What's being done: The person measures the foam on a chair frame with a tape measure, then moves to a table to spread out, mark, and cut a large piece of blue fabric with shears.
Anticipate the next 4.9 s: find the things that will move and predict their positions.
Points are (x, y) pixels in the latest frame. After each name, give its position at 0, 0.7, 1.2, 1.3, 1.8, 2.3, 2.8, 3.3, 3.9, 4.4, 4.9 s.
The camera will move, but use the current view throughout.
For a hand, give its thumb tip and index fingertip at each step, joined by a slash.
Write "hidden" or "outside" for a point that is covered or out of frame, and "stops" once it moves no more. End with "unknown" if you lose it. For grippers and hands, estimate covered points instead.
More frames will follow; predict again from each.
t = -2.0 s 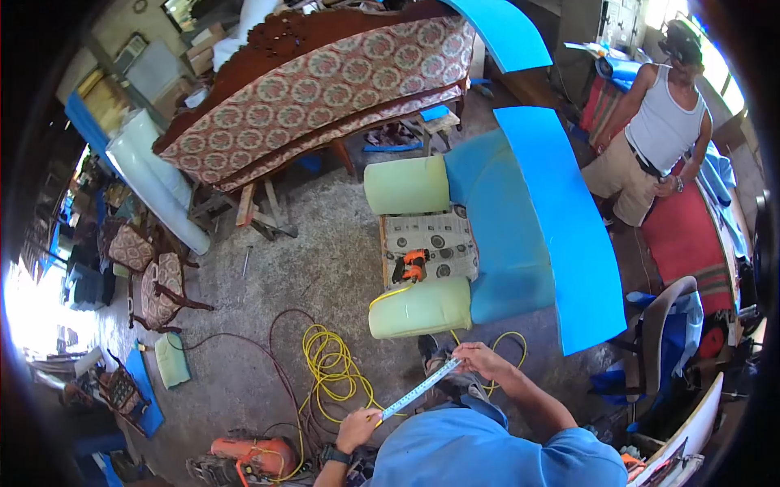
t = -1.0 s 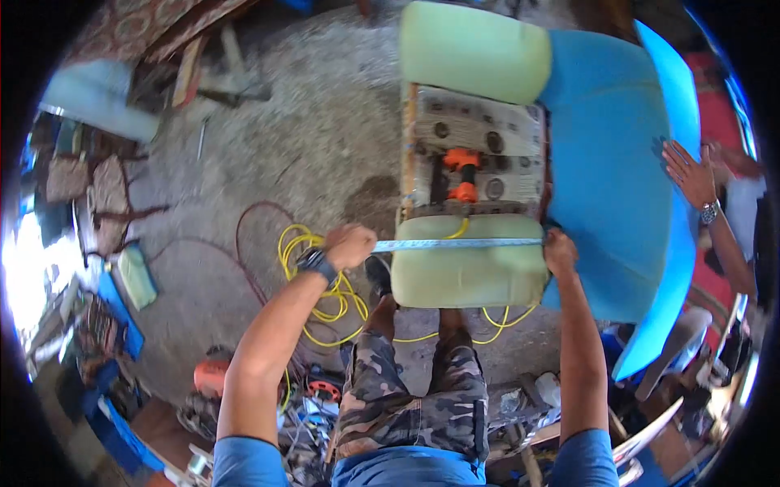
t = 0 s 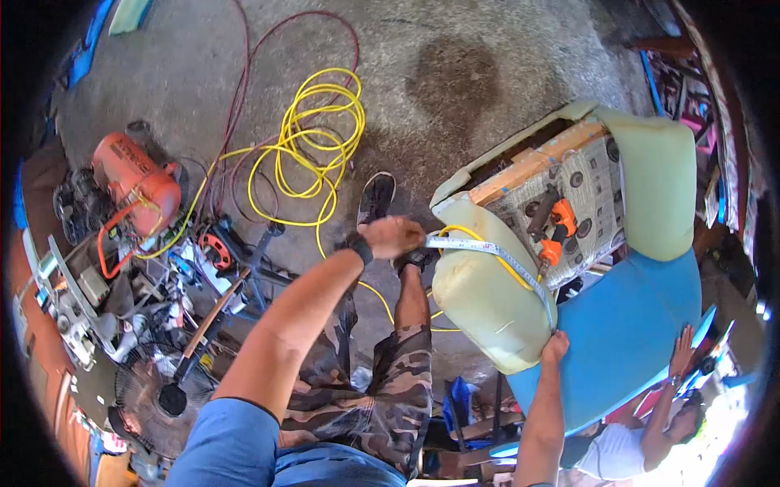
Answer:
left hand: (420, 240)/(420, 239) (438, 267)/(447, 267) (422, 265)/(425, 262) (420, 263)/(423, 260) (417, 255)/(419, 252) (416, 254)/(419, 250) (415, 251)/(416, 247) (409, 253)/(410, 249) stops

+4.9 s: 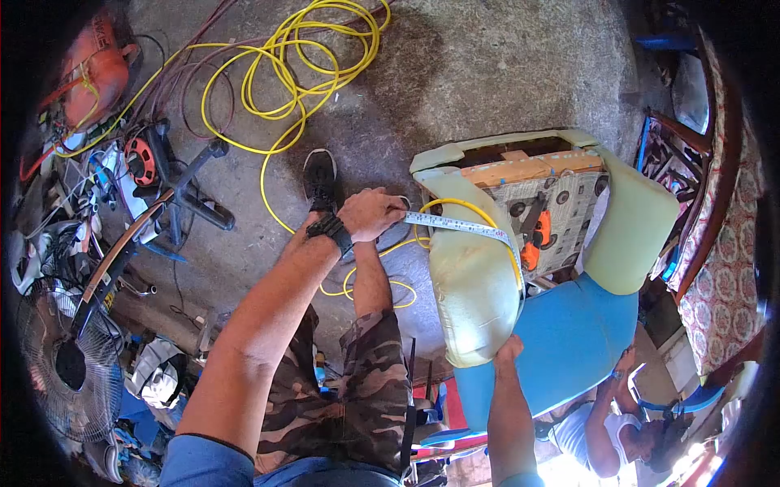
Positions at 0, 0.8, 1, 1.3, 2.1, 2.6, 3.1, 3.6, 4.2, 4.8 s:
left hand: (401, 214)/(399, 210) (399, 216)/(397, 212) (399, 215)/(397, 212) (397, 216)/(396, 212) (397, 217)/(396, 214) (394, 215)/(390, 216) (397, 223)/(387, 220) (400, 222)/(386, 221) (405, 216)/(391, 213) (405, 228)/(392, 233)

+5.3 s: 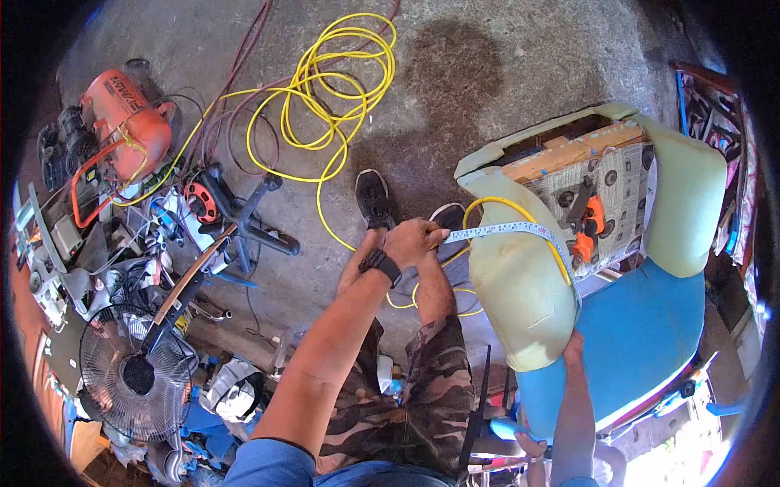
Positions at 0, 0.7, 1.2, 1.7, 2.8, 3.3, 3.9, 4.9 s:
yellow and black tape measure: (502, 228) (438, 340) (352, 294) (386, 405) (502, 443) (513, 435) (585, 425) (538, 465)
left hand: (446, 231)/(433, 240) (306, 307)/(302, 289) (310, 310)/(304, 290) (404, 409)/(390, 394) (510, 449)/(505, 443) (519, 436)/(511, 430) (579, 430)/(583, 420) (609, 448)/(607, 444)
right hand: (565, 326)/(561, 326) (550, 373)/(534, 364) (322, 412)/(315, 407) (329, 400)/(319, 395) (417, 461)/(413, 457) (447, 466)/(446, 464) (542, 468)/(541, 466) (541, 466)/(541, 468)

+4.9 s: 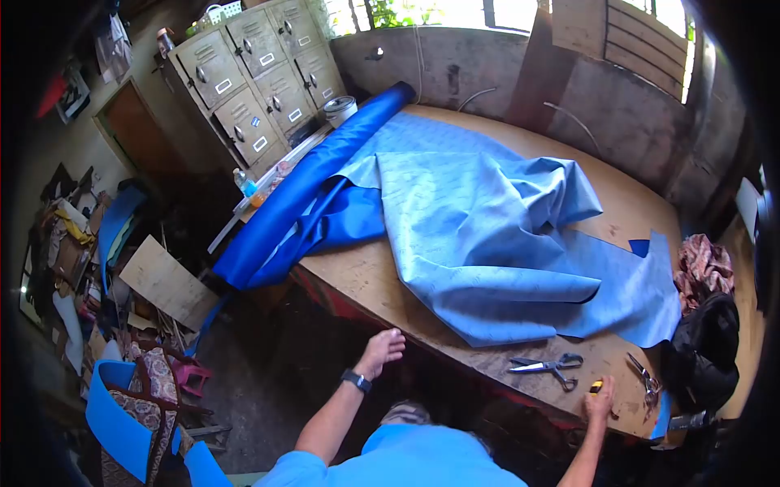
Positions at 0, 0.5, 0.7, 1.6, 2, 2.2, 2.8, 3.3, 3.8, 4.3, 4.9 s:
large blue fabric sheet: (475, 237) (481, 207) (486, 214) (494, 221) (502, 250) (490, 252) (526, 53) (517, 197) (492, 228) (488, 234) (492, 213)
left hand: (395, 331)/(401, 333) (385, 240)/(410, 243) unknown
right hand: (590, 394)/(604, 377) (503, 334)/(487, 339) (540, 307)/(532, 306) (582, 311)/(577, 308) unknown

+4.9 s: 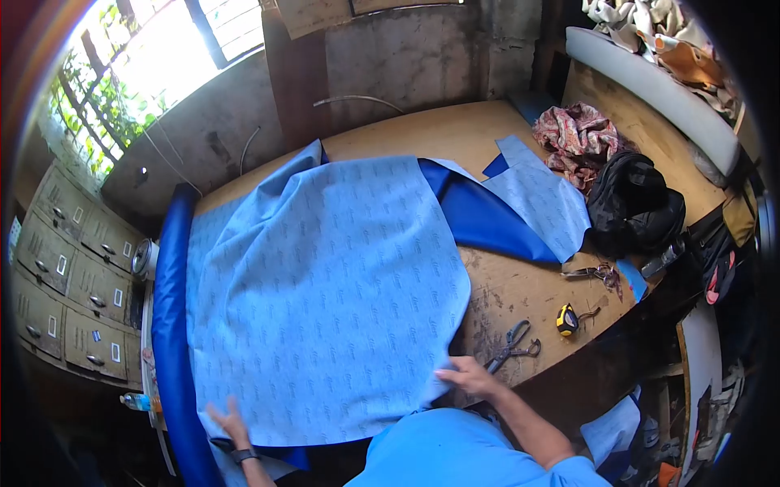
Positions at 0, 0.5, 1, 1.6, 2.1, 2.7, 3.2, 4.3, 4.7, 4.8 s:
large blue fabric sheet: (335, 292) (325, 304) (340, 300) (327, 271) (346, 265) (328, 285) (340, 297) (340, 327) (343, 333) (341, 337)
large metal shears: (512, 348) (512, 348) (512, 348) (512, 348) (512, 348) (512, 348) (512, 348) (512, 348) (500, 359) (499, 370)
left hand: (242, 410)/(222, 407) (324, 457)/(326, 457) (305, 402)/(293, 394) (285, 382)/(282, 387) (326, 316)/(321, 311) (284, 363)/(277, 365) (306, 255)/(305, 251) (371, 412)/(369, 410) (375, 423)/(372, 421) (374, 424)/(372, 422)
right hand: (437, 375)/(433, 375) (409, 363)/(406, 365) (502, 264)/(501, 268) (441, 203)/(437, 198) (519, 150)/(521, 151) (493, 297)/(495, 292) (503, 239)/(508, 238) (534, 347)/(524, 330) (529, 371)/(526, 363) (521, 390)/(519, 381)

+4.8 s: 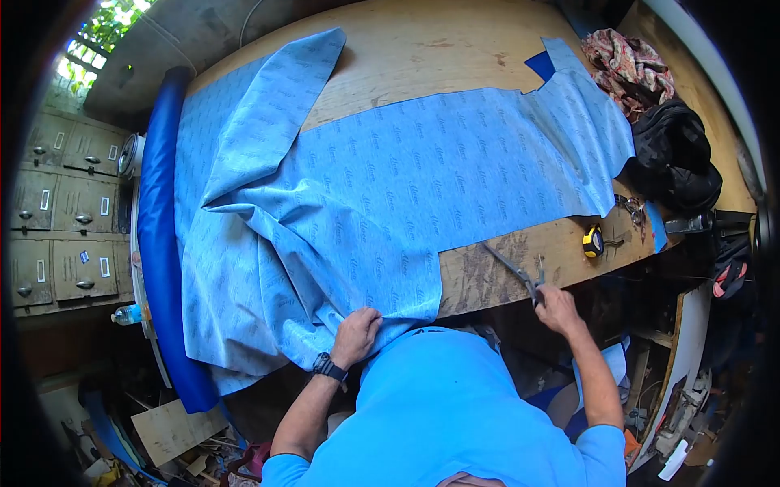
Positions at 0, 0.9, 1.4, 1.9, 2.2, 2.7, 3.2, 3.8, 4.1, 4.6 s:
large blue fabric sheet: (347, 213) (345, 214) (339, 210) (333, 211) (326, 211) (324, 204) (320, 198) (317, 199) (314, 199) (309, 195)
large metal shears: (522, 276) (444, 294) (440, 268) (435, 241) (430, 221) (420, 183) (416, 158) (410, 146) (407, 129) (417, 124)
right hand: (541, 304)/(540, 294) (433, 301)/(444, 318) (430, 281)/(443, 298) (423, 251)/(437, 272) (418, 231)/(432, 252) (409, 191)/(421, 213) (404, 164)/(418, 186) (398, 155)/(414, 174) (394, 134)/(409, 158) (407, 144)/(423, 158)

